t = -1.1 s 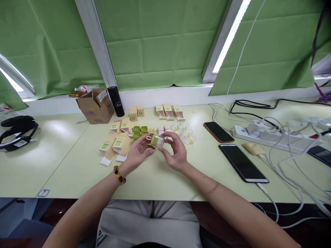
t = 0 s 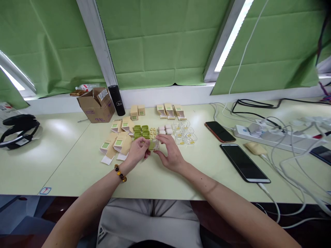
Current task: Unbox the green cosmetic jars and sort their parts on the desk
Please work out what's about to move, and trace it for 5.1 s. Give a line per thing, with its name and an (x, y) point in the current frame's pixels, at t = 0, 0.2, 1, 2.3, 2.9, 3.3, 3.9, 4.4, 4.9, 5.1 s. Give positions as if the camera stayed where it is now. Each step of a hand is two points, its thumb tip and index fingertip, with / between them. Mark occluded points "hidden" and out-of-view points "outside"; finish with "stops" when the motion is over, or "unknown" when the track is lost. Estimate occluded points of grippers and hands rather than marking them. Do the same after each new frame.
green jar shell: (152, 145) (155, 142) (151, 144) (142, 138) (143, 138) (142, 138) (144, 139) (147, 141) (157, 140) (156, 141)
clear plastic jar cover: (156, 145) (160, 142) (157, 146) (163, 135) (197, 140) (196, 148) stops
pale pink inner jar: (156, 145) (160, 142) hidden (146, 140) (147, 139) (147, 140) (148, 139) (152, 143) (157, 139) (157, 141)
left hand: (149, 139)/(147, 145) (150, 139)/(149, 143) (148, 138)/(146, 142) (139, 133)/(138, 137) (140, 132)/(139, 137) (140, 133)/(139, 137) (146, 137)/(144, 138) (149, 138)/(147, 140) (150, 142)/(150, 134) (150, 145)/(156, 137)
right hand: (156, 151)/(155, 138) (157, 148)/(159, 134) (152, 151)/(153, 141) (171, 131)/(169, 139) (197, 144)/(193, 146) (199, 151)/(194, 152) (154, 148)/(155, 136) (149, 146)/(151, 136) (153, 145)/(157, 135) (151, 147)/(156, 137)

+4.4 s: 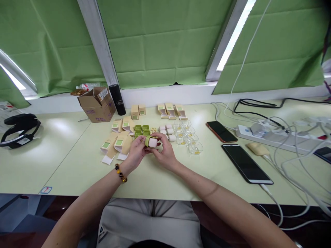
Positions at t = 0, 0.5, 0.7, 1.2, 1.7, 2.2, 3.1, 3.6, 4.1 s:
green jar shell: (148, 141) (157, 140) (157, 141) (156, 139) (154, 140) (156, 141) hidden hidden (156, 141)
left hand: (149, 138)/(148, 140) (150, 143)/(151, 134) (150, 145)/(157, 137) (151, 145)/(153, 136) (151, 145)/(152, 136) (151, 147)/(156, 138) (153, 148)/(155, 145) (152, 147)/(154, 144) (149, 143)/(147, 138)
right hand: (149, 146)/(152, 136) (153, 145)/(157, 135) (152, 147)/(157, 137) (153, 146)/(155, 138) (153, 145)/(152, 137) (153, 144)/(151, 135) (156, 146)/(149, 138) (156, 145)/(149, 143) (154, 146)/(152, 135)

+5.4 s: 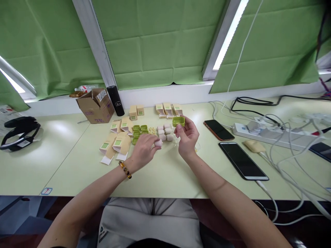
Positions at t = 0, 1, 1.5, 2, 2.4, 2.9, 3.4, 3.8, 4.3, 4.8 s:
green jar shell: (178, 121) (179, 121) (155, 139) (154, 139) (151, 137) (153, 138) (156, 141) stops
pale pink inner jar: (158, 143) (172, 143) hidden hidden hidden hidden hidden hidden hidden hidden
left hand: (160, 146)/(159, 141) (165, 140)/(166, 136) (146, 138)/(145, 136) (150, 144)/(149, 135) (148, 139)/(145, 136) (147, 138)/(149, 148) (152, 141)/(149, 145) (151, 141)/(152, 138) (151, 140)/(151, 139) (153, 142)/(150, 142)
right hand: (178, 124)/(181, 117) (178, 124)/(180, 117) (154, 145)/(159, 134) (152, 146)/(156, 133) (156, 144)/(156, 132) (153, 145)/(154, 133) (153, 146)/(156, 136) (153, 145)/(156, 134) (154, 145)/(156, 134) (154, 146)/(153, 135)

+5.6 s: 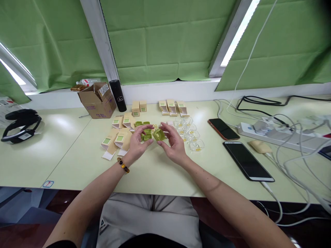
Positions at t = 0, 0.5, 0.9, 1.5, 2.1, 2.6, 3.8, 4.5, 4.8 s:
green jar shell: (159, 135) (157, 135) (157, 137) (158, 140) (159, 138) (158, 137) (143, 125) stops
left hand: (156, 139)/(152, 127) (157, 140)/(155, 129) (157, 141)/(157, 132) (156, 142)/(159, 134) (157, 141)/(158, 132) (156, 139)/(155, 131) (138, 122)/(142, 127) stops
right hand: (158, 140)/(161, 124) (160, 142)/(160, 130) (164, 138)/(159, 136) (163, 138)/(159, 140) (163, 139)/(160, 143) (163, 140)/(159, 143) (161, 135)/(159, 139) (161, 138)/(159, 140) (163, 141)/(160, 143)

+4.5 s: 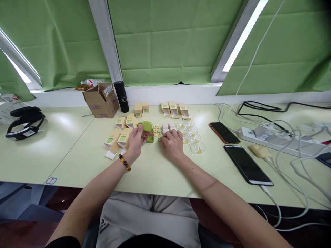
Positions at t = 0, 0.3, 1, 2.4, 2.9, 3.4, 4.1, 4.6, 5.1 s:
green jar shell: (147, 127) (147, 127) (147, 126) (151, 146) stops
small tan carton with green label: (146, 108) (146, 108) (146, 108) (146, 108) (146, 108) (146, 108) (149, 107) (152, 106) (158, 127)
left hand: (144, 123)/(148, 129) (142, 123)/(146, 129) (143, 124)/(146, 129) (149, 148)/(149, 147) (135, 122)/(136, 120) (142, 112)/(141, 106) (146, 113)/(147, 105) (150, 110)/(150, 102) (152, 117)/(142, 116)
right hand: (164, 139)/(161, 141) (165, 142)/(162, 144) (167, 137)/(166, 140) (165, 137)/(164, 141) (165, 138)/(163, 141) (163, 139)/(162, 142) (163, 140)/(162, 143) (165, 137)/(164, 140) (169, 136)/(170, 127)

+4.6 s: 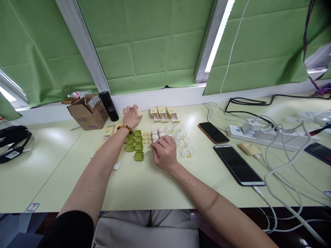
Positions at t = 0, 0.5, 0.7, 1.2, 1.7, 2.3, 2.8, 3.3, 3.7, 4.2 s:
small tan carton with green label: (139, 114) (140, 138) (140, 149) (139, 154) (144, 151) (140, 152) (136, 147) (142, 151) stops
left hand: (138, 117)/(138, 110) (134, 127)/(126, 126) (133, 138)/(126, 135) (131, 143)/(132, 140) (135, 149)/(134, 142) (144, 154)/(144, 143) (139, 153)/(135, 139) (138, 154)/(145, 145) stops
right hand: (152, 146)/(151, 149) (155, 145)/(154, 135) (148, 154)/(149, 135) (144, 160)/(145, 141) (146, 158)/(154, 136) (143, 161)/(148, 151) (152, 155)/(154, 143) (149, 157)/(146, 142) (152, 154)/(149, 142) (153, 153)/(148, 142)

